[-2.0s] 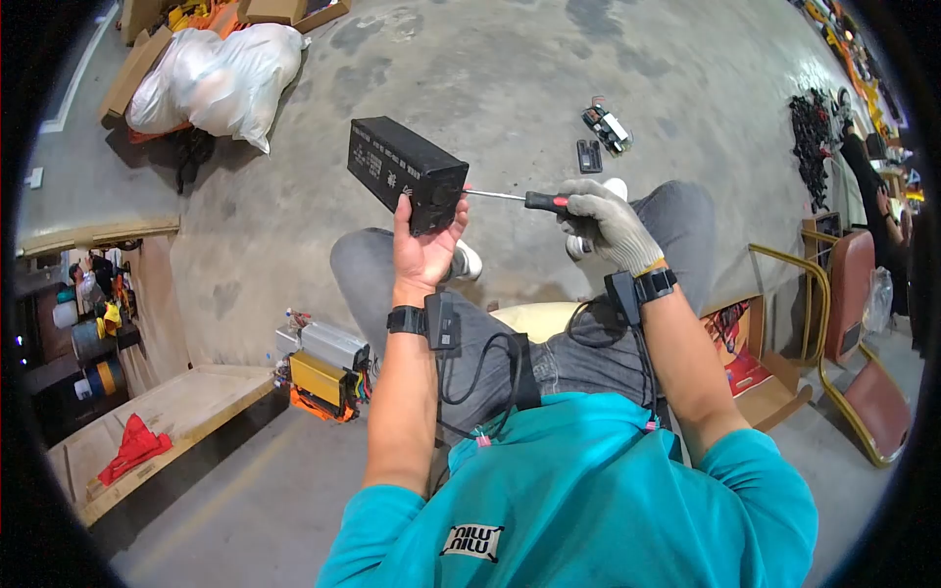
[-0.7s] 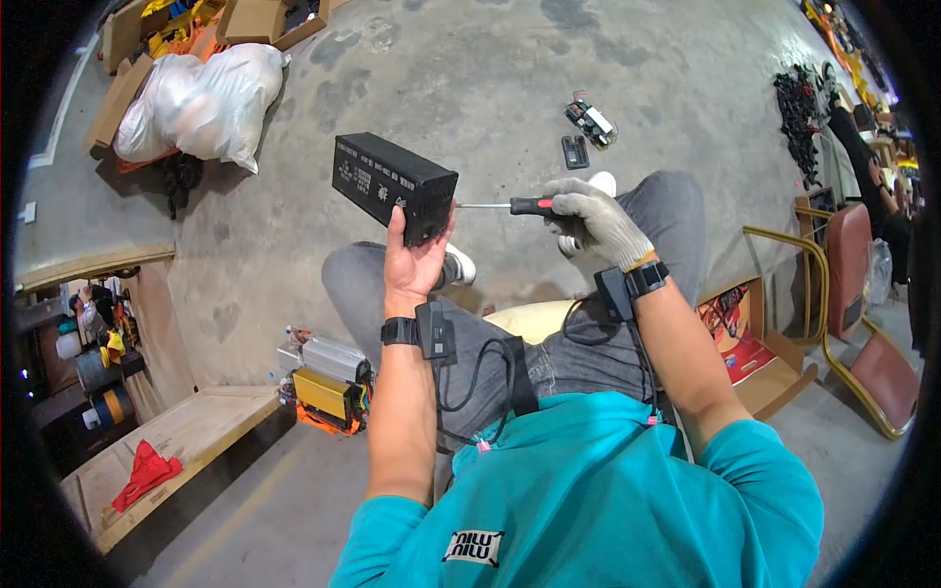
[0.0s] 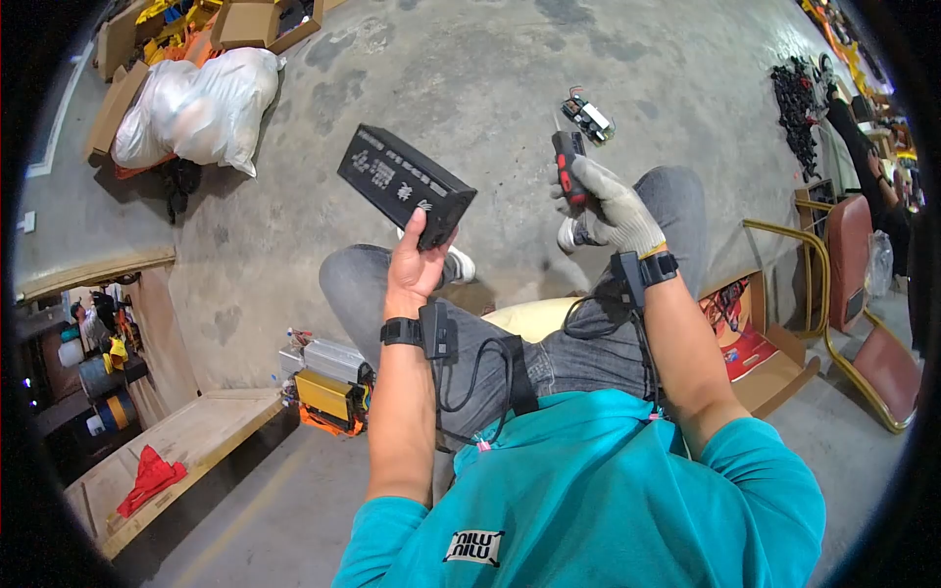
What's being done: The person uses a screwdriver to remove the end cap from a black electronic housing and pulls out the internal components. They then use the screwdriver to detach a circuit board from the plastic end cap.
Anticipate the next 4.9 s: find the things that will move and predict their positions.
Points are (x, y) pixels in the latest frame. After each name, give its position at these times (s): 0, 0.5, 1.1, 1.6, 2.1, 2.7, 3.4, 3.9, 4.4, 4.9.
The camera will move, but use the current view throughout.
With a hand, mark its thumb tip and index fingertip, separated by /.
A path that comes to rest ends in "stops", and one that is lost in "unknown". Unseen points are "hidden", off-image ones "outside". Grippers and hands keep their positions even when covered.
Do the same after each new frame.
black metal housing with white lettering: (403, 182) (493, 180) (569, 131) (595, 132) (589, 136) (592, 116) (551, 186) stops
red and black screwdriver: (566, 157) (550, 195) (596, 206) (597, 196) (592, 189) (587, 208) (638, 159) stops
black end cap with fan: (450, 218) hidden hidden hidden hidden hidden (473, 235) (483, 234) stops
left hand: (412, 212)/(428, 201) (503, 226)/(503, 223) (474, 191)/(483, 199) (482, 203)/(481, 203) (488, 196)/(489, 201) (554, 159)/(537, 158) (508, 229)/(481, 197) (509, 224)/(484, 203) (501, 218)/(485, 196) (501, 225)/(482, 208)
right hand: (578, 167)/(566, 165) (532, 200)/(536, 217) (579, 169)/(574, 179) (598, 164)/(586, 172) (594, 157)/(582, 175) (589, 161)/(576, 161) (634, 154)/(621, 158) stops

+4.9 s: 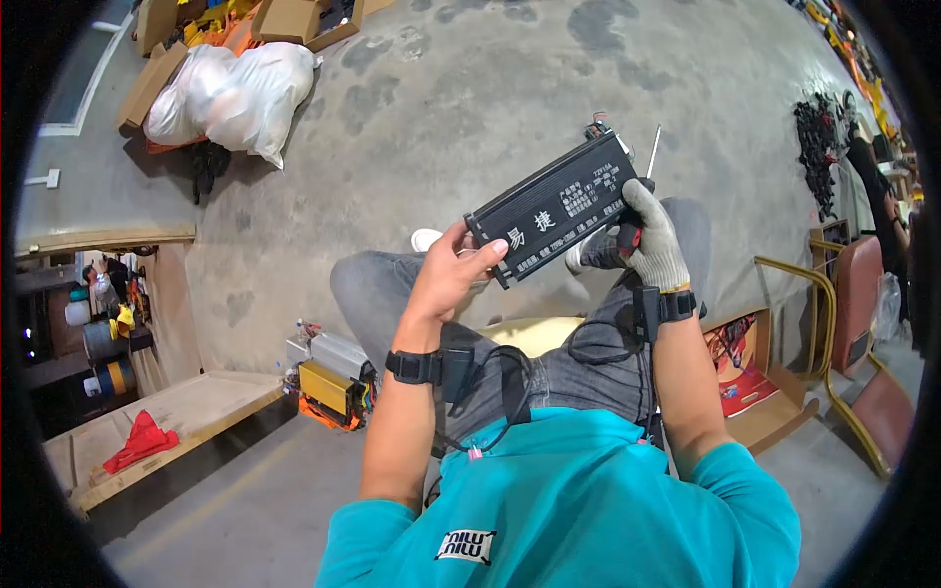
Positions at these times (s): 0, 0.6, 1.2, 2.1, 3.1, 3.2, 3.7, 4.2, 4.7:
black metal housing with white lettering: (556, 207) (579, 181) (607, 172) (626, 177) (604, 152) (594, 172) (566, 193) stops
red and black screwdriver: (643, 191) (649, 204) (659, 213) (654, 232) (658, 205) (656, 198) (621, 186) (621, 184) (642, 201)
black end cap with fan: (484, 248) (423, 242) (435, 242) (450, 239) (459, 200) (464, 206) (482, 199) (493, 174) (493, 174)
left hand: (501, 241)/(487, 224) (378, 226)/(440, 206) (386, 225)/(447, 208) (389, 222)/(466, 202) (467, 187)/(452, 197) (475, 194)/(459, 206) (488, 194)/(458, 201) (490, 183)/(469, 192) (483, 166)/(516, 175)
right hand: (633, 183)/(618, 188) (654, 172)/(641, 177) (676, 172)/(654, 174) (685, 174)/(661, 165) (673, 168)/(658, 170) (663, 167)/(649, 170) (585, 204)/(612, 177) (583, 205)/(609, 180) (641, 170)/(627, 181)

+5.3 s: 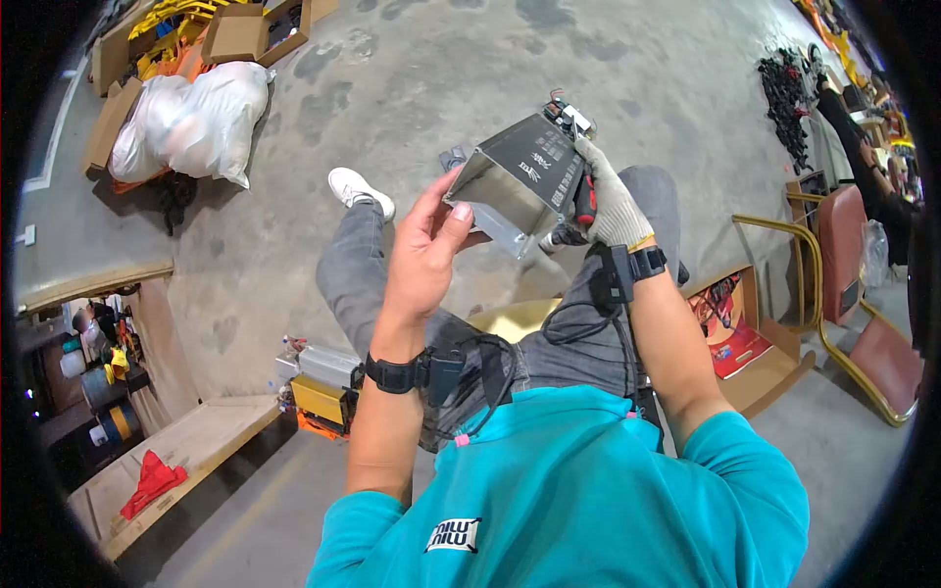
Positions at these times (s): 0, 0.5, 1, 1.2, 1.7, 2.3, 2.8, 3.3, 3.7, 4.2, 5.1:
black metal housing with white lettering: (520, 176) (537, 193) (522, 225) (523, 225) (521, 235) (522, 231) (422, 197) (422, 204) (421, 203) (417, 194) (448, 174)
red and black screwdriver: (584, 176) (580, 139) (577, 160) (579, 157) (576, 157) (578, 157) (570, 162) (565, 161) (566, 160) (558, 164) (548, 179)
left hand: (466, 205)/(467, 169) (425, 227)/(478, 198) (486, 272)/(485, 264) (508, 293)/(492, 265) (521, 278)/(492, 236) (526, 291)/(502, 242) (409, 209)/(448, 194) (403, 211)/(445, 197) (417, 214)/(449, 197) (442, 216)/(451, 204) (478, 221)/(471, 198)
right hand: (581, 138)/(568, 159) (580, 141)/(557, 145) (560, 154)/(547, 158) (565, 153)/(550, 148) (564, 180)/(543, 150) (565, 183)/(544, 147) (558, 150)/(548, 160) (555, 157)/(543, 160) (554, 157)/(544, 157) (545, 171)/(536, 163) (528, 181)/(511, 175)

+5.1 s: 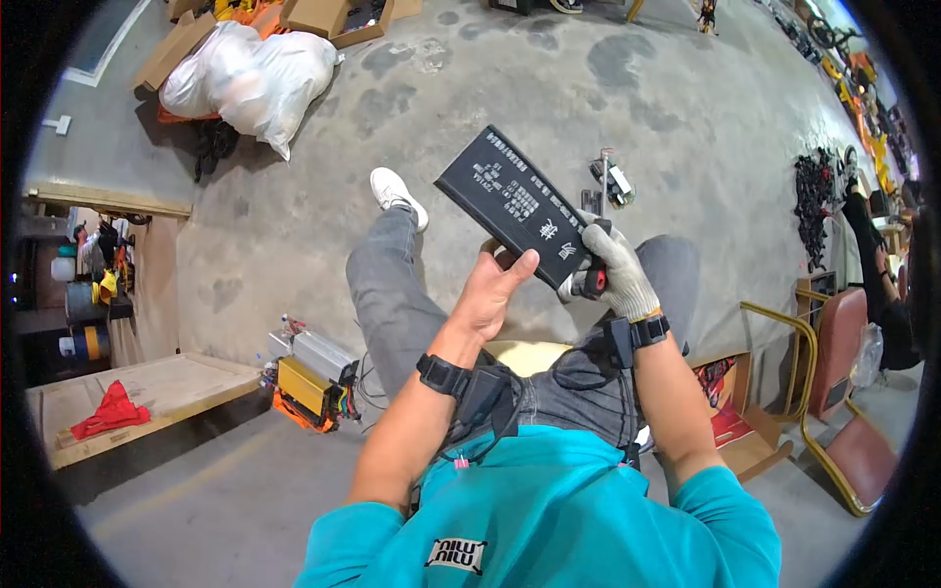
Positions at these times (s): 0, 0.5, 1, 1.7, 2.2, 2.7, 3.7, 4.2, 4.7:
black metal housing with white lettering: (515, 203) (533, 197) (529, 192) (480, 196) (434, 163) (423, 147) (501, 170) (537, 194) (539, 183)
red and black screwdriver: (601, 231) (604, 235) (602, 230) (585, 235) (572, 243) (583, 250) (604, 244) (586, 240) (590, 234)
left hand: (536, 253)/(528, 231) (565, 271)/(526, 227) (564, 265)/(531, 225) (479, 207)/(508, 210) (416, 159)/(461, 164) (410, 149)/(458, 150) (507, 187)/(522, 196) (540, 226)/(541, 236) (536, 226)/(533, 224)
right hand: (585, 228)/(568, 219) (600, 236)/(575, 210) (597, 233)/(569, 225) (584, 214)/(563, 222) (565, 234)/(563, 240) (575, 246)/(572, 250) (590, 237)/(589, 237) (570, 240)/(568, 231) (567, 235)/(567, 218)

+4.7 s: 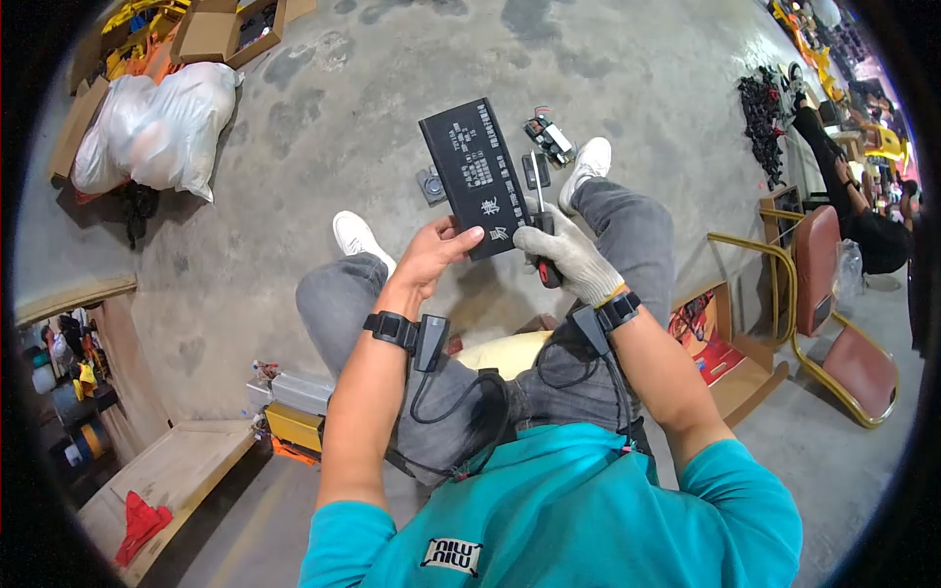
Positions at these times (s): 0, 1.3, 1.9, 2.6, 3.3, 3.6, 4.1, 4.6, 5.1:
black metal housing with white lettering: (475, 178) (481, 192) (489, 207) (456, 194) (417, 189) (381, 186) (375, 199) stops
red and black screwdriver: (544, 225) (537, 239) (538, 251) (544, 232) (539, 244) (539, 244) (539, 198) (537, 172) (521, 179)
black vented end cap with small green circuit board: (535, 171) (535, 171) (535, 171) (535, 171) (535, 171) (535, 171) (535, 171) (532, 166) (508, 173)
left hand: (481, 229)/(478, 221) (466, 213)/(466, 236) (453, 202)/(471, 245) (440, 199)/(457, 224) (402, 190)/(429, 212) (389, 201)/(402, 217) (380, 214)/(384, 222) (379, 217)/(377, 223) (379, 225)/(377, 230)
right hand: (519, 235)/(515, 210) (523, 218)/(516, 233) (523, 219)/(518, 242) (540, 204)/(527, 226) (527, 229)/(523, 242) (528, 227)/(523, 240) (529, 191)/(531, 201) (524, 178)/(545, 166) (506, 181)/(518, 175)

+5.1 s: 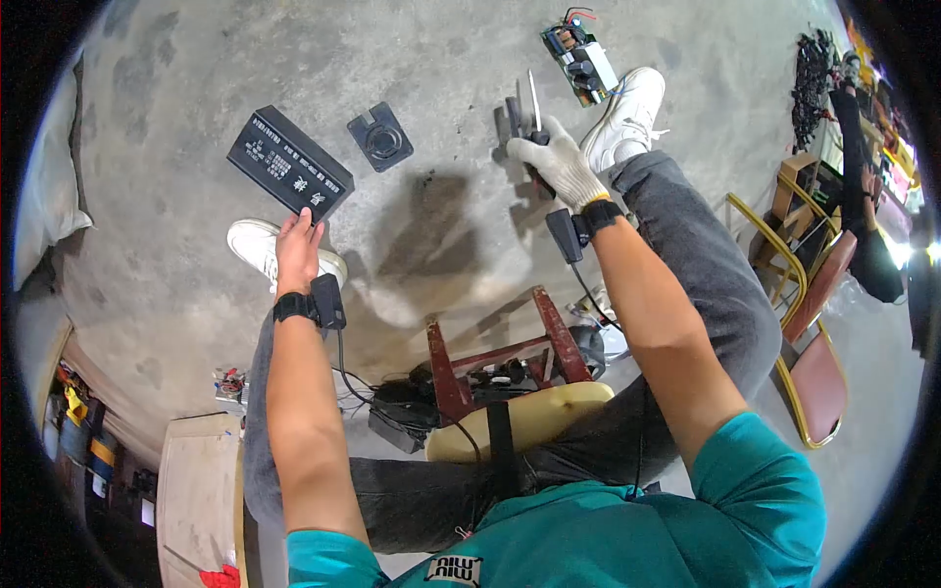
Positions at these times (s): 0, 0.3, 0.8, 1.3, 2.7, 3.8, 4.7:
red and black screwdriver: (538, 138) (526, 208) (577, 503) (550, 556) (580, 498) (572, 492) (562, 453)
black vented end cap with small green circuit board: (516, 123) (482, 190) (484, 527) (517, 554) (434, 452) (424, 429) (412, 424)
left hand: (304, 208)/(303, 207) (325, 217)/(327, 214) (473, 532)/(453, 515) (525, 565)/(535, 517) (445, 459)/(428, 416) (438, 435)/(411, 395) (426, 429)/(399, 400)
right hand: (516, 146)/(529, 124) (518, 205)/(487, 179) (557, 533)/(525, 491) (541, 568)/(527, 543) (619, 506)/(618, 475) (611, 501)/(609, 470) (624, 455)/(599, 437)

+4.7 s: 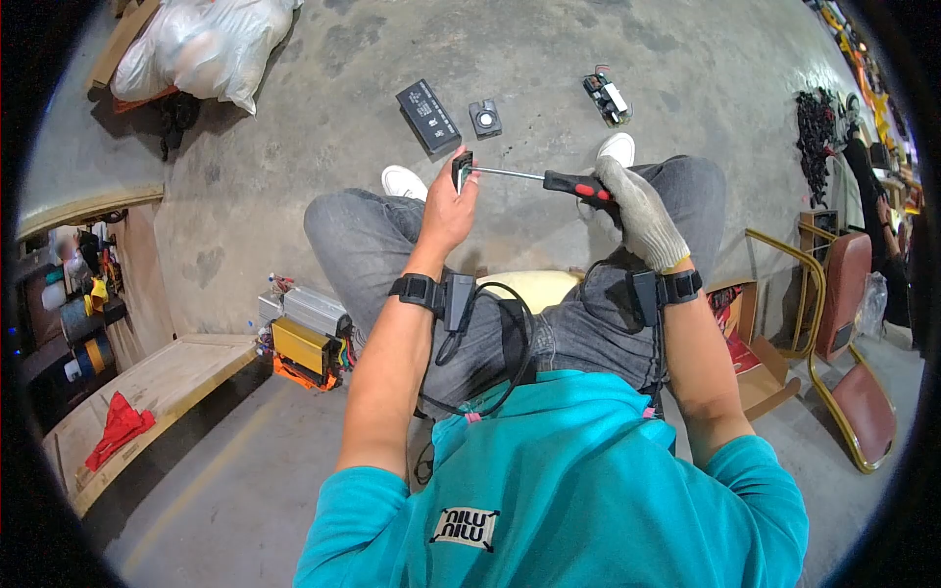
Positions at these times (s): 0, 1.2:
right hand: (602, 170)/(590, 191) (604, 166)/(586, 170)

